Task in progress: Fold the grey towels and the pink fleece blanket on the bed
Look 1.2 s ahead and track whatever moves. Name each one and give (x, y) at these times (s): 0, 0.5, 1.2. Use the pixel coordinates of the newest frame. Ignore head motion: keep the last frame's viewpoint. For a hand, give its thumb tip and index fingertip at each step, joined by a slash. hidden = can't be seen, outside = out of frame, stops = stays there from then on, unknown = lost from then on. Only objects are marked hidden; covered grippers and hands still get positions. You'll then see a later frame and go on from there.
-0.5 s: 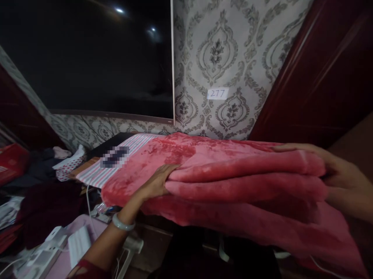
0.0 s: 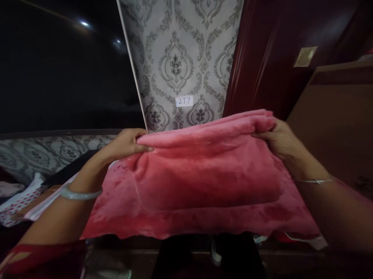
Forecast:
folded pink fleece blanket: (205, 161) (194, 166) (192, 180)
left hand: (150, 146)/(144, 144) (149, 193)/(155, 185) (155, 192)/(147, 195)
right hand: (248, 127)/(250, 122) (239, 178)/(236, 177) (232, 187)/(232, 183)

